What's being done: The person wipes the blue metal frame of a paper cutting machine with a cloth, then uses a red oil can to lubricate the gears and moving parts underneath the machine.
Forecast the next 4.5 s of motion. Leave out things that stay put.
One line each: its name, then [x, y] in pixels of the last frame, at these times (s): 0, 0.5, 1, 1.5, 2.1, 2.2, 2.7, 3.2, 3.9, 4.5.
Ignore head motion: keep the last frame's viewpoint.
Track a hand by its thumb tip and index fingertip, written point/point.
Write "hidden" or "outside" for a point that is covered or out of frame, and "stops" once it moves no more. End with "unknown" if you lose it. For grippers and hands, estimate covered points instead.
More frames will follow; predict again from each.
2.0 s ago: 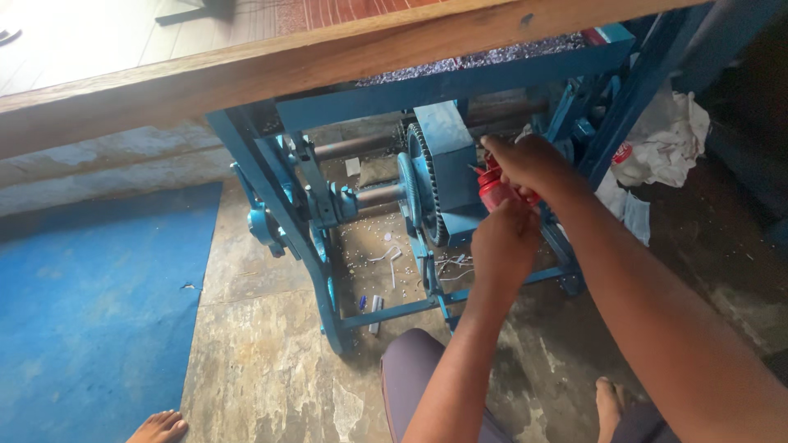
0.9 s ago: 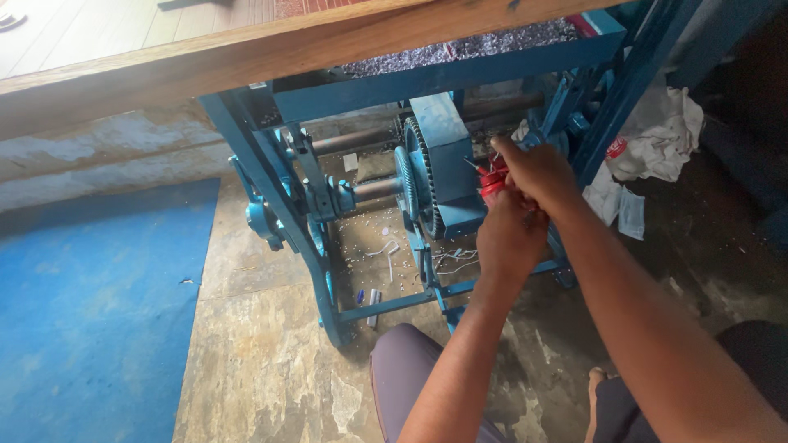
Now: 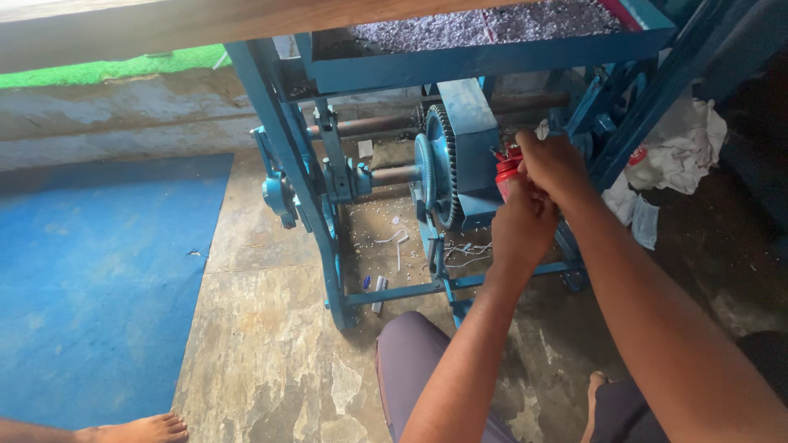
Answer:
red oil can: [510, 176] [509, 176] [510, 180] [514, 185] [515, 211] [518, 211] [502, 226] [457, 246] [418, 254] [393, 253]
left hand: [550, 196]/[532, 188] [550, 199]/[534, 184] [553, 203]/[535, 196] [561, 208]/[541, 202] [510, 224]/[516, 216] [509, 218]/[516, 221] [507, 220]/[505, 237] [448, 237]/[449, 254] [394, 245]/[408, 257] [379, 225]/[387, 254]
right hand: [522, 134]/[520, 164] [519, 128]/[522, 164] [511, 129]/[522, 169] [525, 142]/[531, 185] [528, 212]/[519, 215] [531, 216]/[522, 219] [514, 241]/[516, 239] [485, 222]/[485, 214] [461, 226]/[462, 202] [463, 231]/[464, 201]

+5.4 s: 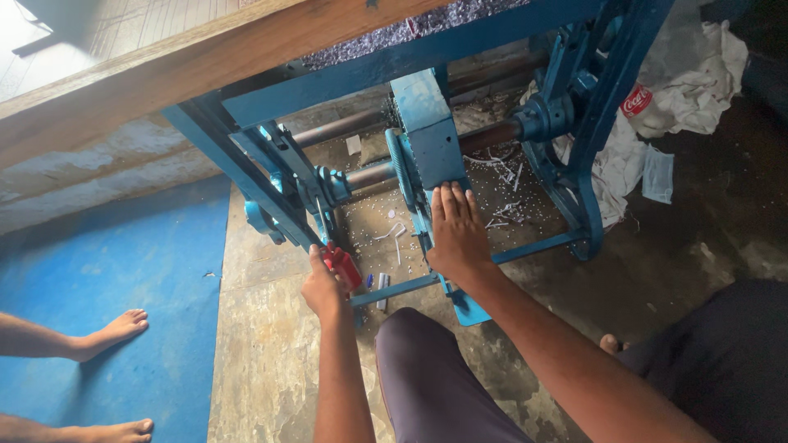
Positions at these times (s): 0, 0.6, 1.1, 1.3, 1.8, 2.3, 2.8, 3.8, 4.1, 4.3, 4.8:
red oil can: [342, 267] [338, 265] [337, 265] [337, 265] [338, 266] [335, 269] [331, 289] [282, 305] [277, 304] [272, 303] [271, 297]
left hand: [313, 249]/[337, 263] [308, 240]/[332, 257] [308, 244]/[328, 251] [308, 246]/[329, 250] [307, 245]/[331, 254] [306, 245]/[329, 262] [303, 265]/[327, 288] [250, 287]/[280, 302] [245, 284]/[274, 302] [241, 282]/[271, 301] [241, 276]/[272, 304]
right hand: [441, 239]/[442, 186] [442, 239]/[441, 186] [438, 242]/[441, 186] [438, 242]/[441, 185] [437, 245]/[441, 185] [435, 248]/[440, 186] [437, 242]/[439, 185] [427, 255]/[435, 186] stops

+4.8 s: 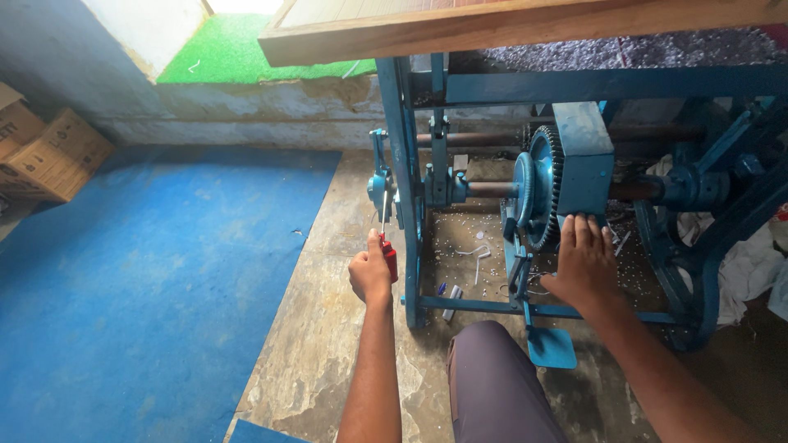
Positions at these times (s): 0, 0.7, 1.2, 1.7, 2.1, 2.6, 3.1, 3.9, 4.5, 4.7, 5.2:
red oil can: [388, 260] [395, 234] [423, 225] [437, 260] [473, 271] [533, 277] [633, 263] [701, 270] [776, 247] [782, 231] [771, 225]
left hand: [373, 232]/[384, 267] [375, 218]/[395, 240] [401, 211]/[422, 227] [422, 239]/[433, 264] [456, 251]/[465, 264] [508, 264]/[519, 291] [643, 291]/[641, 285] [730, 299]/[718, 300] [634, 238]/[619, 241] [637, 237]/[618, 238] [631, 242]/[612, 240]
right hand: [544, 277]/[571, 213] [547, 275]/[575, 209] [553, 273]/[577, 209] [562, 271]/[578, 212] [563, 265]/[573, 213] [563, 280]/[572, 222] [667, 255]/[655, 289] [713, 278]/[693, 282] outside outside outside

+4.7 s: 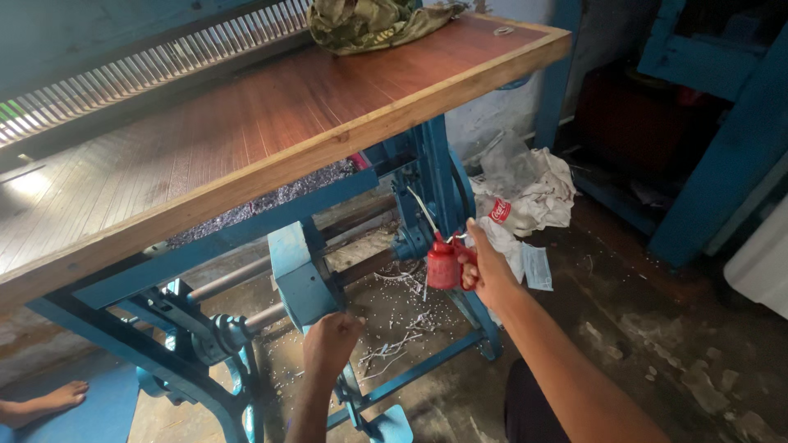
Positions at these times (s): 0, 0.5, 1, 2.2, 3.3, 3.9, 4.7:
right hand: [473, 222]/[465, 250] [458, 221]/[460, 251] [458, 225]/[459, 254] [460, 235]/[458, 257] [460, 217]/[461, 244] stops

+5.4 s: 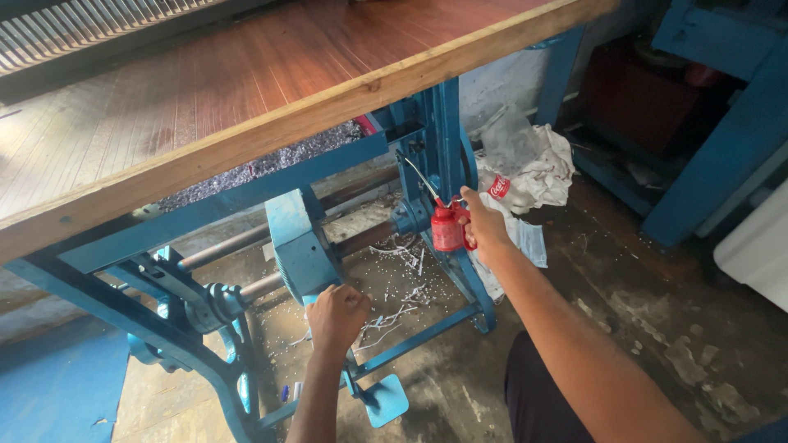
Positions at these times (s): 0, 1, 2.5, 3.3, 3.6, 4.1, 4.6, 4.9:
red oil can: [448, 228] [449, 228] [435, 236] [424, 261] [391, 277] [324, 294] [276, 329] [241, 364]
left hand: [368, 298]/[359, 301] [368, 299]/[360, 301] [369, 299]/[360, 303] [367, 300]/[359, 302] [367, 290]/[371, 298] [327, 301]/[334, 316] [266, 341]/[279, 345] [225, 358]/[242, 363]
right hand: [466, 190]/[468, 217] [469, 189]/[468, 218] [459, 202]/[453, 229] [443, 228]/[439, 257] [406, 269]/[396, 280] [343, 303]/[327, 301] [275, 370]/[281, 361] [283, 383]/[290, 370]

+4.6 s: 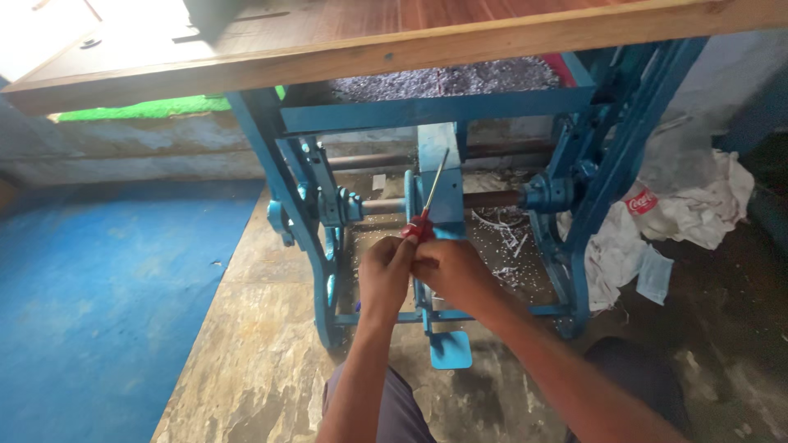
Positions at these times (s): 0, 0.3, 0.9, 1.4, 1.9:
red oil can: [417, 234] [370, 254] [326, 239] [317, 232] [319, 223]
left hand: [407, 240]/[411, 250] [361, 243]/[370, 253] [313, 227]/[323, 238] [304, 219]/[315, 231] [305, 208]/[315, 220]
right hand: [408, 267]/[413, 262] [404, 282]/[411, 276] [437, 271]/[442, 236] stops

